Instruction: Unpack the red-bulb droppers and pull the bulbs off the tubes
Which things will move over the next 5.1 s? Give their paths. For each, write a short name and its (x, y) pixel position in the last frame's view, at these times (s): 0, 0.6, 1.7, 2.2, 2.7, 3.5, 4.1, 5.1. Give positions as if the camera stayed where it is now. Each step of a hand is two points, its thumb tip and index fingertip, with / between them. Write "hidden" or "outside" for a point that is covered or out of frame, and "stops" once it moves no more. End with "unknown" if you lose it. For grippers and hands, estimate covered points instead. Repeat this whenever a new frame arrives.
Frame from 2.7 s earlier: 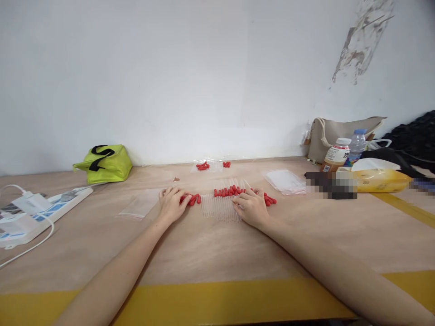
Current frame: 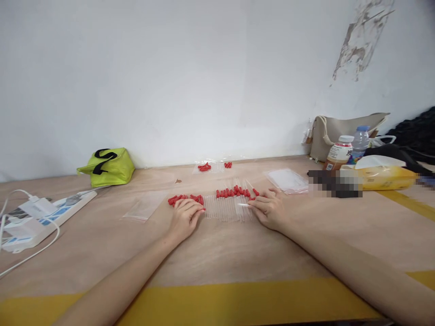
red rubber bulb: (203, 211) (181, 189) hidden hidden hidden hidden hidden hidden
clear dropper tube: (245, 206) (236, 196) hidden hidden hidden hidden hidden hidden
red rubber bulb: (218, 194) (218, 194) (218, 194) (217, 196) (216, 198) (221, 213) (203, 203) (172, 193)
clear dropper tube: hidden hidden hidden hidden (230, 188) (231, 213) (242, 198) (228, 207)
left hand: (206, 210)/(209, 211) (180, 192)/(178, 185) (209, 196)/(207, 197) (239, 184)/(232, 189) (217, 196)/(216, 199) (223, 217)/(223, 212) (201, 204)/(204, 202) (178, 193)/(176, 193)
right hand: (247, 206)/(242, 207) (240, 197)/(236, 198) (235, 204)/(236, 202) (255, 194)/(255, 198) (250, 199)/(248, 189) (236, 213)/(232, 212) (249, 199)/(244, 198) (225, 216)/(227, 207)

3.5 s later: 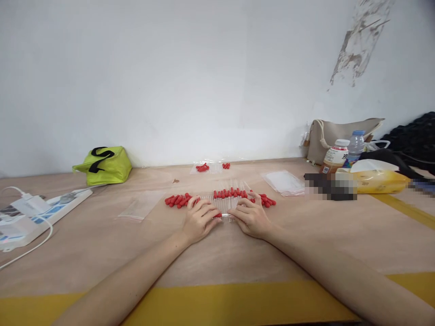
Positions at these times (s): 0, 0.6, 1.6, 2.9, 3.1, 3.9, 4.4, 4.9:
red rubber bulb: (218, 215) (199, 204) (169, 193) hidden hidden hidden hidden hidden
clear dropper tube: (228, 215) (239, 199) (225, 208) hidden hidden hidden hidden hidden
red rubber bulb: (215, 194) (215, 194) (215, 194) (210, 182) (209, 180) (214, 214) (216, 219) (215, 221)
clear dropper tube: hidden hidden hidden hidden (217, 171) (225, 214) (226, 220) (225, 221)
left hand: (219, 218)/(220, 213) (198, 205)/(201, 203) (175, 193)/(174, 194) (216, 183)/(212, 183) (212, 183)/(210, 185) (215, 216)/(215, 213) (215, 220)/(214, 222) (212, 220)/(215, 224)
right hand: (233, 215)/(228, 214) (246, 201)/(241, 200) (221, 217)/(224, 208) (249, 201)/(249, 204) (250, 200)/(248, 198) (229, 216)/(225, 212) (231, 220)/(229, 220) (232, 221)/(229, 222)

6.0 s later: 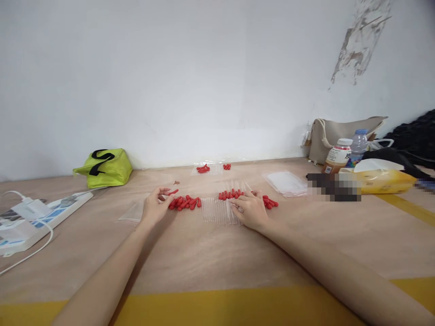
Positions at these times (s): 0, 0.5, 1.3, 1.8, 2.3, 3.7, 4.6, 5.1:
red rubber bulb: (220, 197) (220, 197) (220, 197) (219, 206) (217, 217) (170, 192) hidden hidden
clear dropper tube: hidden hidden hidden hidden (229, 216) (226, 202) hidden hidden
left hand: (174, 195)/(170, 190) (184, 196)/(180, 195) (221, 190)/(215, 193) unknown
right hand: (234, 204)/(231, 204) (225, 220)/(227, 208) (253, 199)/(250, 201) (252, 199)/(251, 199) (234, 219)/(230, 212) (228, 200)/(226, 202) (225, 233)/(226, 207) (225, 228)/(228, 203)

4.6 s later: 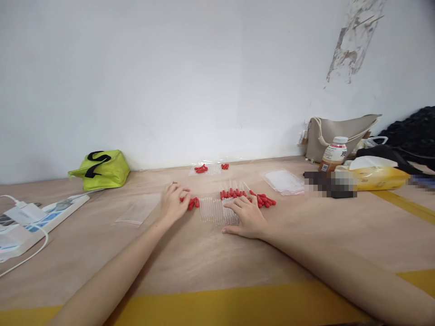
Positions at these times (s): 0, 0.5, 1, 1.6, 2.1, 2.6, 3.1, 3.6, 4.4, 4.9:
red rubber bulb: (222, 195) hidden hidden (214, 212) (218, 218) (219, 223) (178, 191) hidden hidden hidden
clear dropper tube: hidden hidden hidden (227, 212) (227, 217) (228, 222) (238, 199) (218, 206) hidden hidden
right hand: (223, 234)/(224, 207) (223, 228)/(226, 203) (229, 228)/(230, 199) (231, 217)/(228, 208) (230, 217)/(226, 216) (233, 222)/(230, 222) (240, 202)/(236, 201) (220, 205)/(220, 207) (236, 202)/(238, 202) (257, 197)/(257, 201)

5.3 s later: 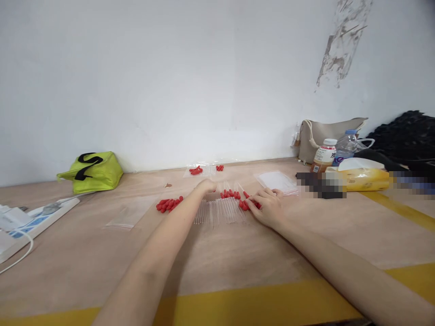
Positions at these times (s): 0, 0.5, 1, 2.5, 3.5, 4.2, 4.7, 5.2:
red rubber bulb: (211, 204) (203, 215) (211, 219) (168, 193) (161, 197) stops
clear dropper tube: hidden (217, 215) (220, 219) (229, 201) (215, 212) hidden hidden hidden
red rubber bulb: hidden hidden (222, 195) (222, 195) (222, 195) (222, 195) (217, 188) (213, 183)
right hand: (250, 199)/(249, 202) (229, 215)/(226, 201) (224, 218)/(220, 218) (232, 203)/(228, 202) (216, 208)/(220, 204) (249, 198)/(248, 199) stops

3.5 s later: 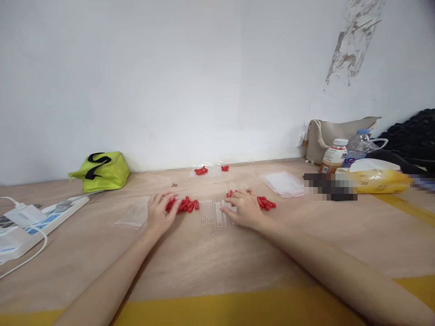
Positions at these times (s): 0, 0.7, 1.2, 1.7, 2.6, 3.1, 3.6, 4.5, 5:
red rubber bulb: (228, 195) (228, 195) (223, 188) (219, 183) (217, 219) (216, 223) (169, 189) (166, 196) hidden
clear dropper tube: hidden hidden hidden (226, 172) (226, 220) (226, 222) (230, 202) (219, 211) hidden
left hand: (179, 202)/(179, 196) (225, 216)/(225, 198) (232, 190)/(223, 195) (222, 183)/(220, 183) (217, 220)/(218, 218) (211, 221)/(214, 223) (167, 193)/(166, 187) (159, 190)/(168, 195) (225, 191)/(221, 193)
right hand: (223, 208)/(226, 204) (256, 198)/(255, 200) (258, 200)/(257, 201) (259, 200)/(256, 199) (230, 218)/(227, 219) (235, 219)/(232, 221) (232, 201)/(228, 202) (216, 211)/(222, 206) (258, 194)/(257, 198)

